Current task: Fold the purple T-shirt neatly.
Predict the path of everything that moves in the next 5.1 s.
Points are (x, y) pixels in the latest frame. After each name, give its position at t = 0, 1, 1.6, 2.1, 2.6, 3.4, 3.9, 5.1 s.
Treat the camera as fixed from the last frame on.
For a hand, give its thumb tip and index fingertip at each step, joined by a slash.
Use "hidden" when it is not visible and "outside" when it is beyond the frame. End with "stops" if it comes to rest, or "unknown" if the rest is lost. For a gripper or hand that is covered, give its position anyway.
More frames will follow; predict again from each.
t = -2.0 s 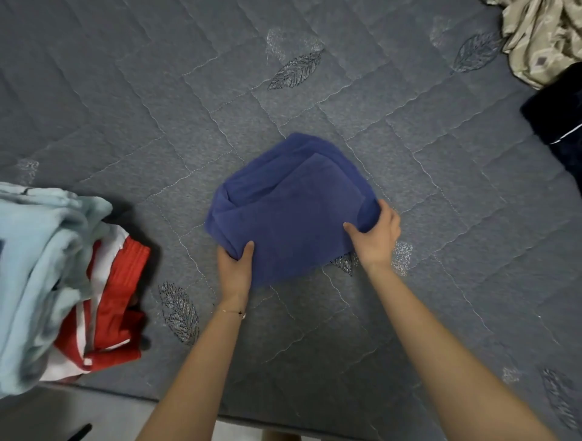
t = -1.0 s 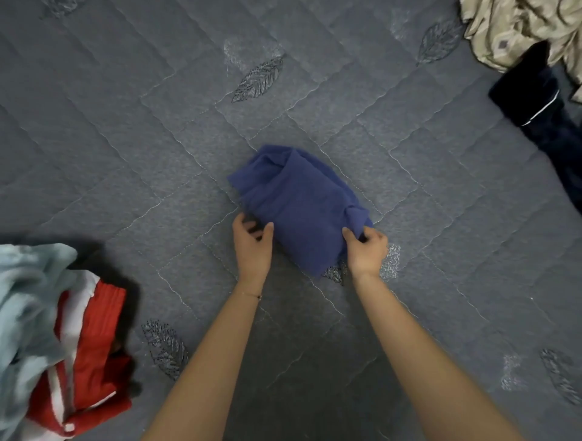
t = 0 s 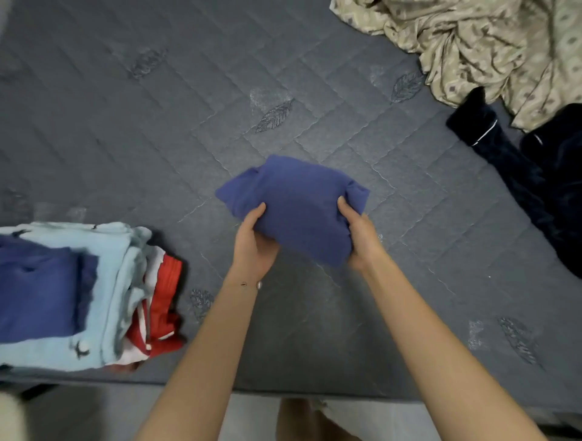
purple T-shirt: (298, 206) outside outside outside outside outside outside outside
left hand: (267, 204)/(272, 195) outside outside outside outside outside outside (34, 317)/(38, 290)
right hand: (336, 198)/(323, 201) (83, 281)/(82, 275) (37, 281)/(61, 281) (46, 282)/(52, 286) (39, 307)/(68, 295) (19, 319)/(66, 266) (35, 294)/(85, 273) (62, 338)/(97, 297)

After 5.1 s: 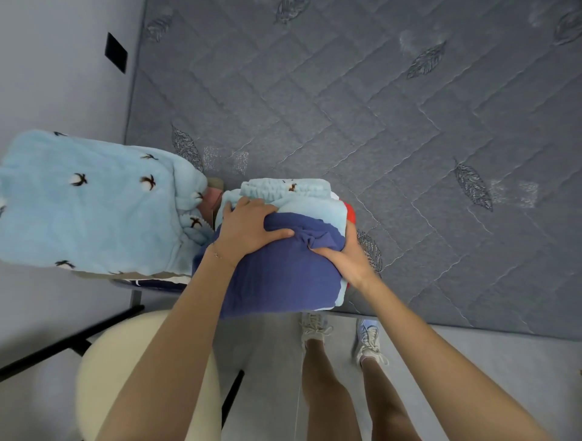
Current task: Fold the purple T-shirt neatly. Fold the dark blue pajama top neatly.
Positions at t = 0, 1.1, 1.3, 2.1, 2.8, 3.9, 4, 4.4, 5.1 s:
purple T-shirt: (276, 271) (277, 271) (280, 259) (284, 262) (270, 263) stops
left hand: (291, 229)/(275, 210) (285, 241)/(282, 230) (283, 221)/(281, 214) (301, 221)/(295, 186) outside outside outside outside outside
right hand: (311, 249)/(331, 218) (317, 243)/(323, 240) (322, 227)/(324, 235) (331, 238)/(358, 202) outside outside outside outside outside

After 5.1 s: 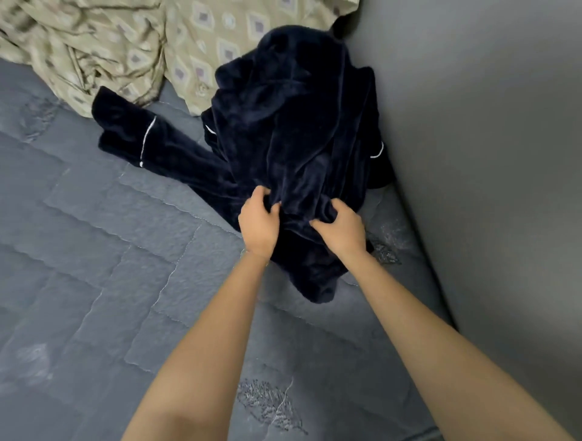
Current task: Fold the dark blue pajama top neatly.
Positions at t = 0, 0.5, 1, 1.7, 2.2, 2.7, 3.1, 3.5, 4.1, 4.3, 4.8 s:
dark blue pajama top: (293, 159) (97, 250) hidden hidden outside outside outside outside hidden hidden hidden
left hand: (275, 201)/(269, 196) outside unknown
right hand: (310, 216)/(320, 213) (34, 241)/(60, 267) unknown

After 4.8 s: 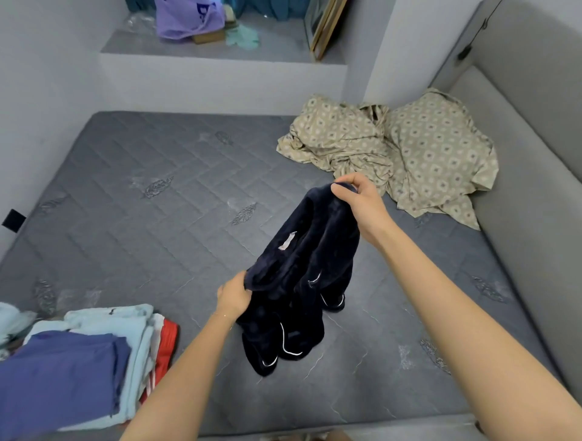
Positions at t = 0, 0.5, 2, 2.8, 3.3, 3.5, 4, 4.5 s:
dark blue pajama top: (300, 277) (307, 257) (323, 345) (307, 302) (294, 300) (304, 287) (310, 285) (321, 277)
left hand: (246, 286)/(249, 277) (249, 172)/(249, 183) (261, 225)/(255, 233) (315, 265)/(311, 247) (346, 271)/(345, 260) (355, 268)/(356, 251) (377, 245)/(379, 244) (415, 264)/(415, 263)
right hand: (331, 188)/(333, 185) (373, 158)/(383, 180) (361, 228)/(362, 233) (342, 265)/(352, 253) (359, 287)/(361, 289) (371, 268)/(372, 268) (384, 284)/(386, 285) (410, 271)/(411, 269)

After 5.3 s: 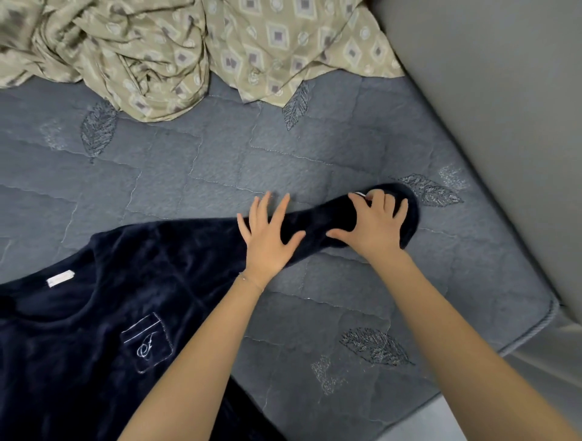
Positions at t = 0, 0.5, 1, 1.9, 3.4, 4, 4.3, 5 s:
dark blue pajama top: (114, 359) (107, 422) (107, 422) outside outside outside outside (121, 400)
left hand: (301, 228)/(286, 195) (226, 285)/(200, 252) (54, 430)/(10, 409) outside outside outside outside (107, 350)/(99, 322)
right hand: (327, 230)/(352, 196) (244, 279)/(256, 234) (71, 409)/(70, 352) outside outside outside outside (131, 282)/(153, 270)

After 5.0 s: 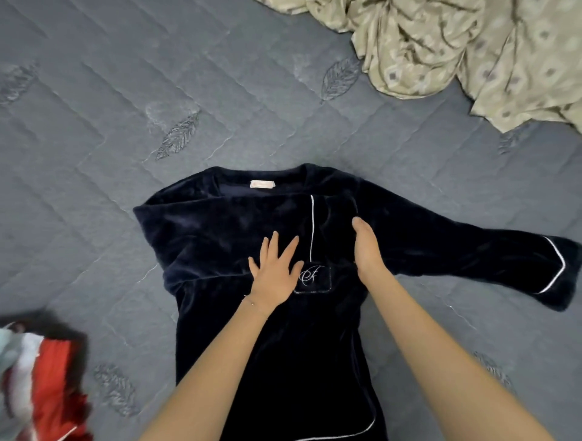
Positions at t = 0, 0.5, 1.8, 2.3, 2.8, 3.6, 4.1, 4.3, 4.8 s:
dark blue pajama top: (273, 305) (273, 302) (278, 258) (286, 261) (288, 283) (271, 298) (275, 304) stops
left hand: (300, 261)/(295, 235) (304, 254)/(299, 237) (462, 233)/(460, 215) (467, 224)/(474, 202) (452, 206)/(442, 200) (183, 221)/(176, 223) (213, 259)/(213, 232) (224, 275)/(223, 243) (243, 394)/(238, 358)
right hand: (352, 218)/(353, 216) (353, 236)/(358, 230) (560, 262)/outside (548, 245)/(554, 248) (436, 227)/(428, 207) (279, 251)/(290, 221) (273, 261)/(284, 231) (262, 278)/(276, 241) (285, 394)/(299, 350)

